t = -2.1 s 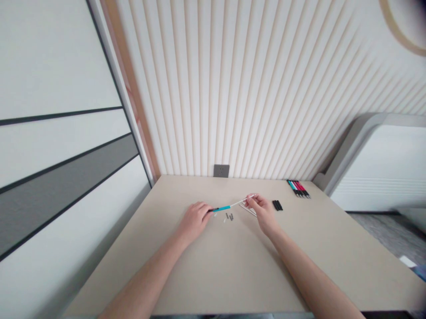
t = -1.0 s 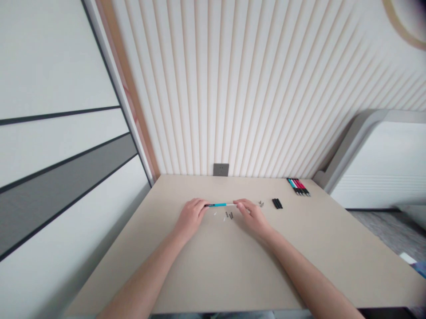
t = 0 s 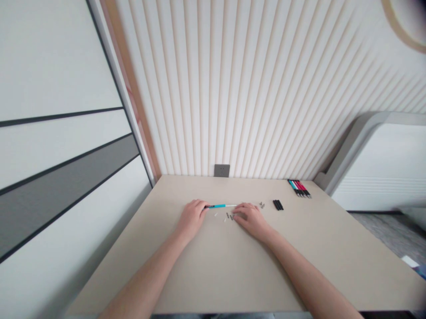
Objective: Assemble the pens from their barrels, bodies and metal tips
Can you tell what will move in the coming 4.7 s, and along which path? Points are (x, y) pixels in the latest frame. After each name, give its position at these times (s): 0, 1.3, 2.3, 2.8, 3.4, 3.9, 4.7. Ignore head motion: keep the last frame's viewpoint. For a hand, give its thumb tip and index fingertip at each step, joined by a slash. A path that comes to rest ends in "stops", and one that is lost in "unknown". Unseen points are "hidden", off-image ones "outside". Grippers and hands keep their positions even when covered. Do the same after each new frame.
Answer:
small metal spring: (233, 214) (239, 204) stops
black pen grip: (276, 205) (276, 205) (276, 205) (276, 205) (276, 205) (273, 201) (262, 196)
right hand: (236, 217)/(232, 215) (242, 204)/(240, 206) (241, 205)/(239, 211) (271, 198)/(269, 198) (279, 201)/(280, 204) (272, 204)/(271, 201) (262, 193)/(260, 189)

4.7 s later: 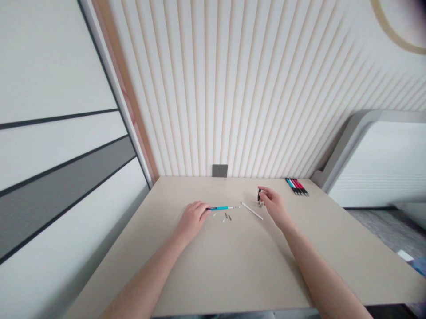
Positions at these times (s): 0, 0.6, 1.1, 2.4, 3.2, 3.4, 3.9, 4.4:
black pen grip: (259, 195) (242, 202) (235, 206) (235, 208) (237, 211) (236, 208) stops
right hand: (260, 192)/(258, 188) (246, 202)/(247, 200) (240, 208)/(240, 205) (238, 211)/(236, 203) (241, 205)/(239, 217) (238, 212)/(236, 206) (237, 213)/(234, 206) (239, 209)/(235, 208)

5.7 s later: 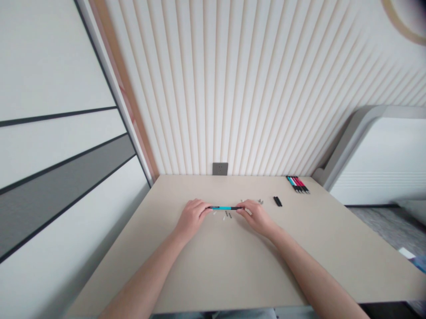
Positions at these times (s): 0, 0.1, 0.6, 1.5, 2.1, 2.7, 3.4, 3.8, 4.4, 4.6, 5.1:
metal pen tip: hidden hidden hidden hidden hidden (259, 201) (255, 197) (242, 202) (239, 207) stops
right hand: (238, 210)/(235, 210) (239, 210)/(235, 210) (238, 210)/(233, 206) (237, 210)/(233, 208) (237, 210)/(232, 205) (268, 194)/(264, 192) (255, 196)/(254, 197) (244, 201)/(242, 201) (238, 209)/(235, 207) stops

